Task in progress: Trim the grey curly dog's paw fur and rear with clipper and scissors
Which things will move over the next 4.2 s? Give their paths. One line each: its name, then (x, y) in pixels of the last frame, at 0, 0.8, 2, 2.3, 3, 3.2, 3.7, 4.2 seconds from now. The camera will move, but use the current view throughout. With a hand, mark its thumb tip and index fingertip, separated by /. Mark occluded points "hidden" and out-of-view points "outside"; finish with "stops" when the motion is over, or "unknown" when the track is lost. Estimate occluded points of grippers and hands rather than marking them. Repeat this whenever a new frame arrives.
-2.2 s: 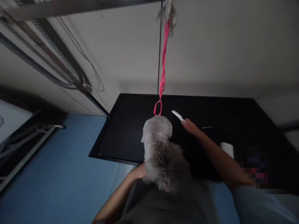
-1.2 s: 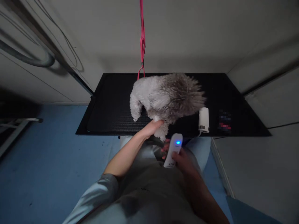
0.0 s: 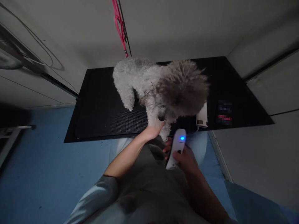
white electric pet clipper: (177, 149) (167, 144) (169, 143) (169, 145) (199, 152) (197, 152) (194, 150) hidden
grey curly dog: (158, 89) (148, 84) (158, 89) (154, 94) (157, 84) (159, 83) (161, 82) (160, 80)
left hand: (166, 120)/(166, 115) (144, 98)/(144, 95) (167, 128)/(164, 133) (160, 113)/(156, 120) (163, 109)/(159, 120) (161, 104)/(164, 110) (162, 105)/(161, 116) (163, 107)/(159, 116)
right hand: (170, 151)/(167, 142) (163, 143)/(162, 143) (160, 150)/(163, 147) (160, 150)/(161, 146) (183, 147)/(193, 142) (181, 146)/(191, 142) (178, 145)/(188, 140) unknown

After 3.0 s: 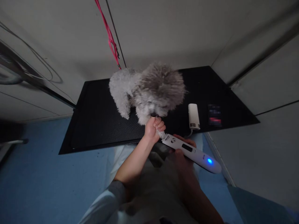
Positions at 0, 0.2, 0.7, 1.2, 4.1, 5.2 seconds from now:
white electric pet clipper: (191, 152) (189, 152) (185, 151) hidden (188, 143) (182, 141)
left hand: (156, 114)/(152, 125) (153, 109)/(156, 114) (154, 111)/(154, 121) (155, 112)/(152, 121) (149, 112)/(153, 113) (155, 122)/(154, 121)

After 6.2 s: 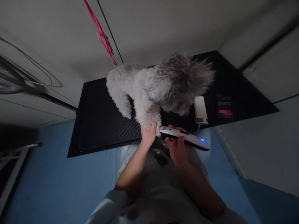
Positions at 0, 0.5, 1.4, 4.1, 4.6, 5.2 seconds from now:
white electric pet clipper: (185, 138) (184, 137) (154, 150) (198, 154) (182, 157) (187, 155)
grey curly dog: (154, 88) (151, 96) (145, 102) (151, 92) (132, 77) (142, 63)
left hand: (156, 121)/(156, 120) (152, 115)/(150, 111) (149, 116)/(145, 115) (165, 123)/(165, 126) (165, 116)/(167, 117) (174, 112)/(172, 114)
right hand: (179, 132)/(177, 129) (181, 130)/(178, 129) (147, 153)/(148, 146) (181, 157)/(183, 143) (173, 149)/(179, 145) (177, 146)/(186, 143)

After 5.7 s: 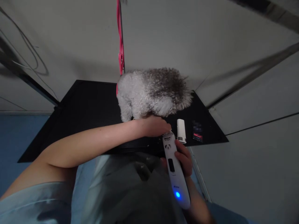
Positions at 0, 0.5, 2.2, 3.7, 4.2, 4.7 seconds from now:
white electric pet clipper: (175, 167) (177, 180) (188, 183) (134, 161) (168, 158) (170, 156)
grey curly dog: (150, 93) (155, 105) (159, 111) hidden (166, 114) hidden
left hand: (165, 129)/(164, 130) (164, 137)/(163, 139) (176, 126)/(173, 134) unknown
right hand: (164, 158)/(176, 155) (165, 165)/(177, 163) (171, 168)/(186, 163) (135, 164)/(136, 157) (166, 154)/(162, 152) (167, 151)/(166, 150)

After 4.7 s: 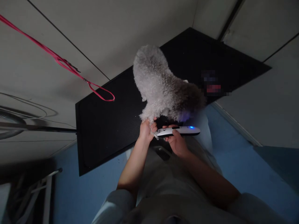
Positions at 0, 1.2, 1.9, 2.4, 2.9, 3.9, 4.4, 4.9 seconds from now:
white electric pet clipper: (178, 131) (185, 131) (177, 138) (177, 130) (190, 127) (187, 124) (188, 126) (191, 128)
grey curly dog: hidden (170, 87) (169, 86) (166, 85) (163, 87) (161, 89) (162, 90) (165, 87)
right hand: (172, 128)/(171, 127) (178, 128)/(178, 125) (182, 126)/(174, 129) (169, 132)/(168, 131) (185, 125)/(182, 124) (182, 119)/(180, 121) (180, 122)/(179, 124) (182, 124)/(182, 123)

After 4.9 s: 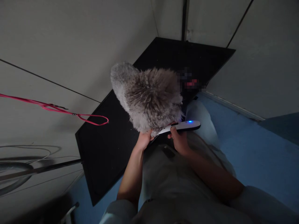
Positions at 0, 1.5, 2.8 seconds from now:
white electric pet clipper: (179, 128) (169, 128) hidden
grey curly dog: (145, 97) (142, 97) (136, 100)

